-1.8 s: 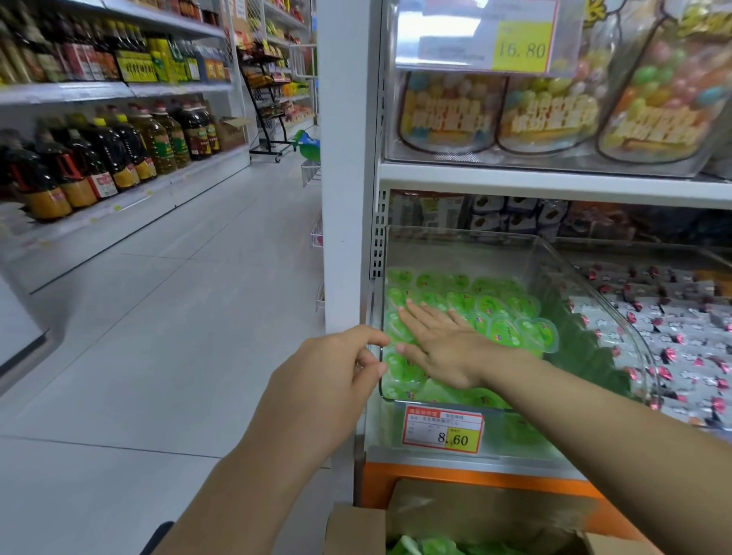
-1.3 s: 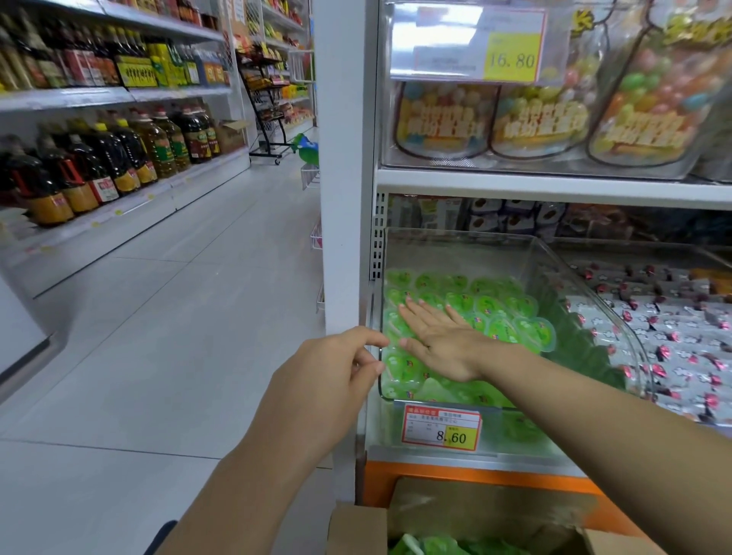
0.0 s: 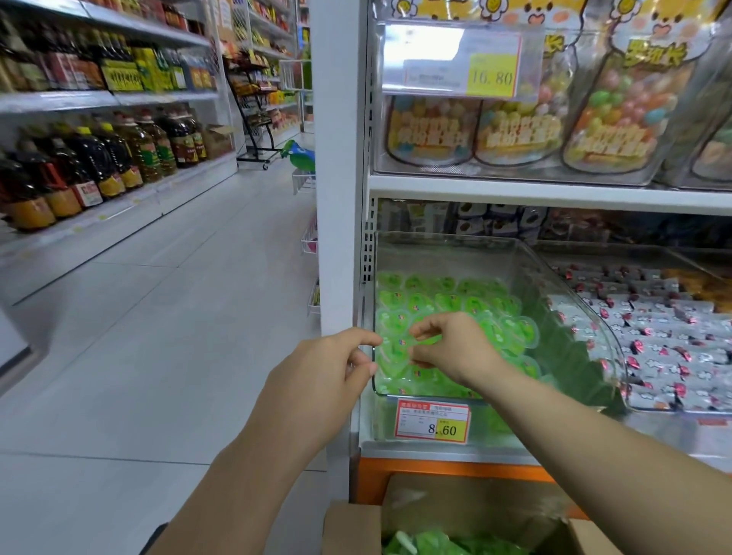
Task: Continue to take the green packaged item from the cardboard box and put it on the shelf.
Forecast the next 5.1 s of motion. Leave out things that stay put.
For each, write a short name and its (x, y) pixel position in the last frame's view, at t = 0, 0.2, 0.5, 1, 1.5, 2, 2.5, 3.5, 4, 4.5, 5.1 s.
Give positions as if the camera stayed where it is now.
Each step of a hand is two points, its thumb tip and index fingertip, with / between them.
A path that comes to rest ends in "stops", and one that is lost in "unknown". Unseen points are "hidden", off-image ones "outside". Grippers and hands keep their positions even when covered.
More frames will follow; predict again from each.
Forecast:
green heart-shaped jelly cup: hidden hidden hidden hidden (454, 334) (436, 318) (446, 320) (431, 353) stops
green heart-shaped jelly cup: hidden hidden hidden hidden hidden hidden hidden hidden (536, 391) (485, 340) (466, 358)
left hand: (373, 356)/(388, 334) (374, 355)/(389, 333) (377, 356)/(390, 335) (374, 354)/(387, 334) (376, 350)/(388, 333) (414, 320)/(410, 325) (406, 335)/(413, 344) (394, 348)/(402, 349) (422, 343)/(432, 342) stops
right hand: (410, 352)/(408, 336) (408, 347)/(407, 329) (490, 383)/(475, 368) (499, 388)/(494, 389) (471, 316)/(469, 321) (437, 314)/(443, 293) (460, 311)/(463, 314) (444, 363)/(445, 334) (544, 388)/(517, 371) (495, 342)/(500, 332) (477, 365)/(483, 351)

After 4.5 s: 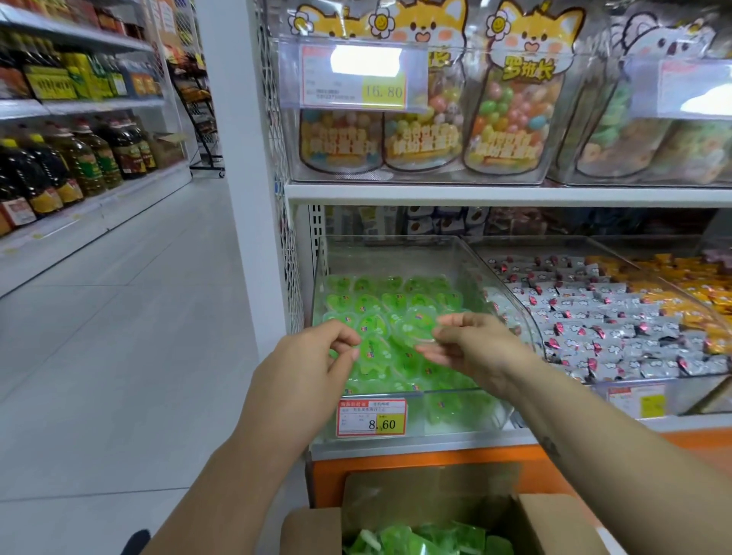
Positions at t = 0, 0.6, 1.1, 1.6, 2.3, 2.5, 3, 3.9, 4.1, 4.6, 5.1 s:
green heart-shaped jelly cup: (421, 334) (408, 353) (413, 354) (413, 354) (413, 354) (413, 354) (413, 354) (413, 354) (413, 354) hidden hidden
handful of green jelly cups: hidden hidden hidden hidden (418, 551) outside outside (454, 510) (482, 479) (425, 288) (382, 277)
handful of green jelly cups: hidden hidden hidden hidden outside outside outside (514, 506) (559, 462) (526, 322) (519, 309)
left hand: (354, 344)/(362, 343) (350, 342)/(360, 340) (405, 394)/(419, 390) outside/(423, 530) outside/(424, 522) outside/(429, 526) outside/(432, 534) (460, 541)/(473, 481) (493, 509)/(520, 454) (419, 317)/(443, 274) (373, 292)/(397, 282)
right hand: (431, 336)/(435, 325) (419, 359)/(424, 345) (483, 386)/(489, 386) outside/(492, 524) outside outside outside/(469, 544) (503, 526)/(490, 477) (542, 491)/(523, 434) (513, 345)/(509, 298) (504, 329)/(506, 278)

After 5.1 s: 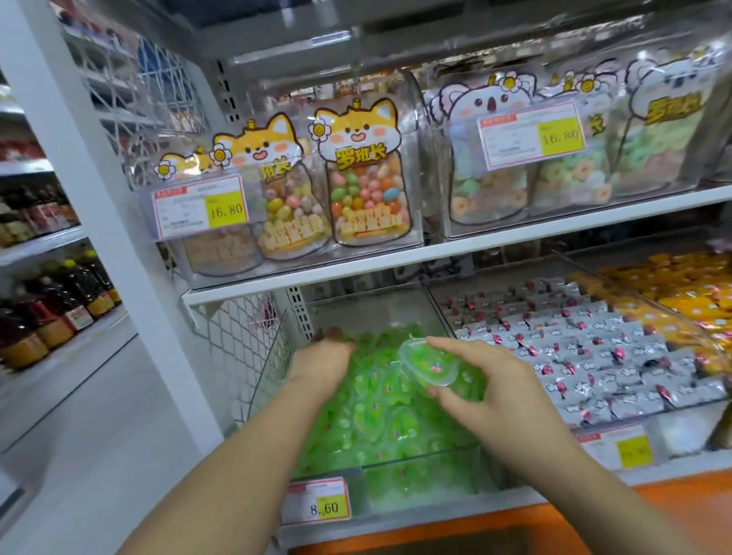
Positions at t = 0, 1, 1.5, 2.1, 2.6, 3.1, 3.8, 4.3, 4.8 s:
handful of green jelly cups: (438, 366) (352, 370) hidden hidden hidden hidden hidden hidden hidden
green heart-shaped jelly cup: hidden (243, 358) (300, 384) (394, 387) (387, 382) (394, 381) (398, 413) stops
left hand: (330, 357)/(358, 341) (254, 352)/(250, 336) (317, 374)/(310, 356) (387, 372)/(388, 354) (383, 374)/(391, 353) (391, 386)/(392, 350) (397, 409)/(397, 396) (410, 422)/(403, 382) (359, 389)/(337, 344)
right hand: (428, 389)/(418, 337) (342, 382)/(335, 351) (348, 358)/(334, 347) (412, 368)/(401, 366) (407, 375)/(397, 357) (407, 385)/(409, 366) (474, 364)/(469, 370) (464, 372)/(458, 374) (459, 375)/(455, 376)

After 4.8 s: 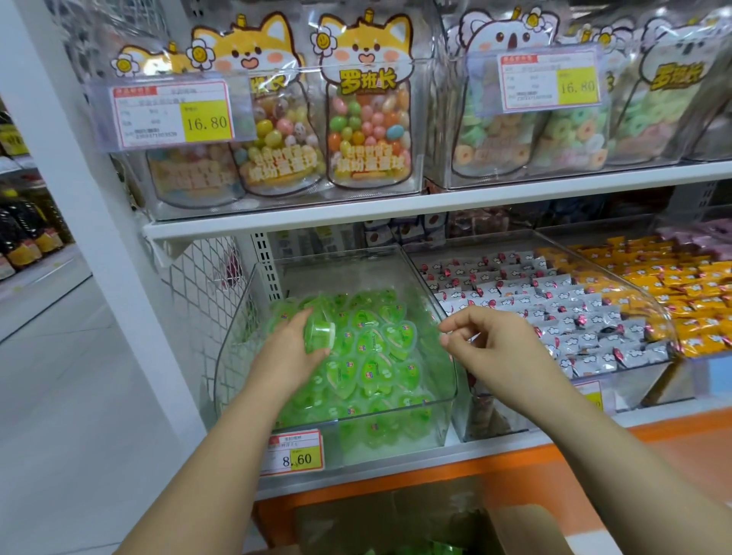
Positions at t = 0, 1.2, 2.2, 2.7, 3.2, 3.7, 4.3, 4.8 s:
green heart-shaped jelly cup: (319, 332) (406, 334) (412, 361) stops
green heart-shaped jelly cup: hidden hidden hidden hidden hidden hidden (385, 317) (431, 381)
left hand: (332, 348)/(310, 302) (403, 335)/(404, 316) (399, 377)/(407, 351) (401, 380)/(413, 352) (353, 317)/(346, 292) (336, 311)/(328, 284) (369, 308)/(372, 298) (422, 360)/(427, 356)
right hand: (439, 334)/(435, 333) (438, 334)/(433, 312) (449, 337)/(441, 324) (441, 343)/(435, 328) stops

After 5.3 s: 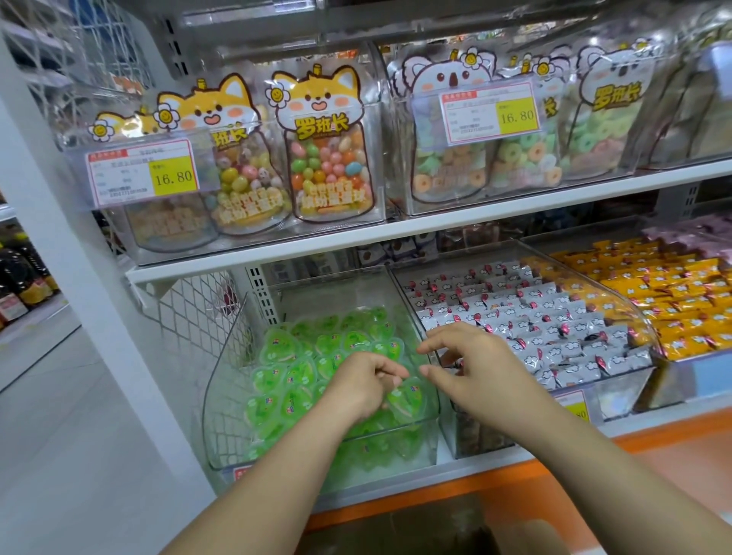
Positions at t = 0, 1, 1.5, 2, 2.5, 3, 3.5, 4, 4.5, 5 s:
green heart-shaped jelly cup: (278, 343) (278, 343) (281, 343) (340, 372) (362, 408) (365, 412) (366, 419) (369, 416) stops
left hand: (398, 374)/(409, 374) (399, 402)/(402, 361) (287, 354)/(273, 322) (318, 366)/(321, 366) (346, 419)/(341, 406) (344, 428)/(337, 414) (357, 423)/(342, 425) (365, 413)/(366, 384) outside/(398, 553) outside
right hand: (418, 363)/(412, 347) (418, 367)/(410, 350) (410, 356)/(404, 345) (407, 358)/(402, 347) (410, 368)/(404, 355) (409, 369)/(403, 356) (408, 368)/(403, 356) (421, 382)/(410, 370) outside/(446, 545) outside/(452, 549)

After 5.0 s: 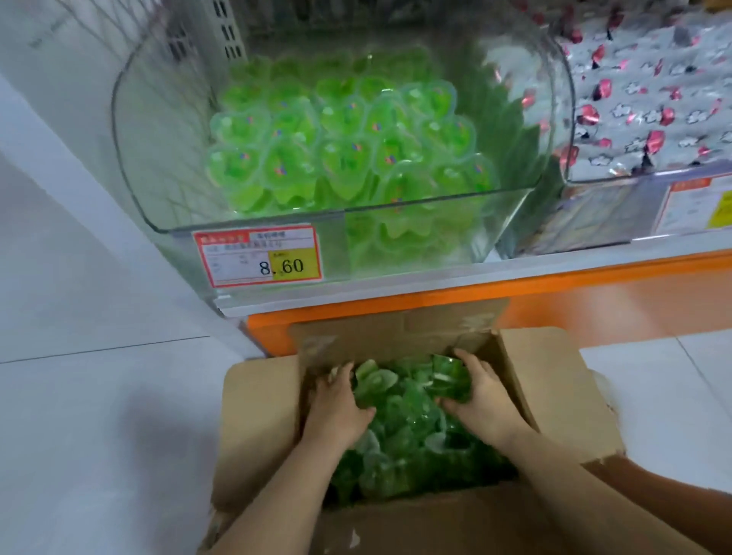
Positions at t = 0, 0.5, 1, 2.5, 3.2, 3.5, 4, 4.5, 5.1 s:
handful of green jelly cups: hidden (379, 379) (371, 377) (377, 371) (378, 17) outside (318, 46) hidden hidden
handful of green jelly cups: hidden (426, 376) (415, 371) (452, 369) (686, 59) (465, 20) (402, 35) (380, 16) hidden
green heart-shaped jelly cup: hidden hidden hidden hidden hidden hidden hidden outside (289, 32)
left hand: (378, 400)/(352, 354) (391, 395)/(370, 354) (382, 384)/(367, 354) (391, 385)/(388, 348) (451, 89)/outside (336, 42)/outside (305, 75)/(331, 42) outside (274, 57)/(279, 12)
right hand: (435, 399)/(452, 345) (418, 400)/(424, 346) (407, 377)/(412, 351) (448, 385)/(432, 370) (604, 114)/outside (463, 56)/outside (400, 51)/outside (331, 80)/outside (344, 96)/outside

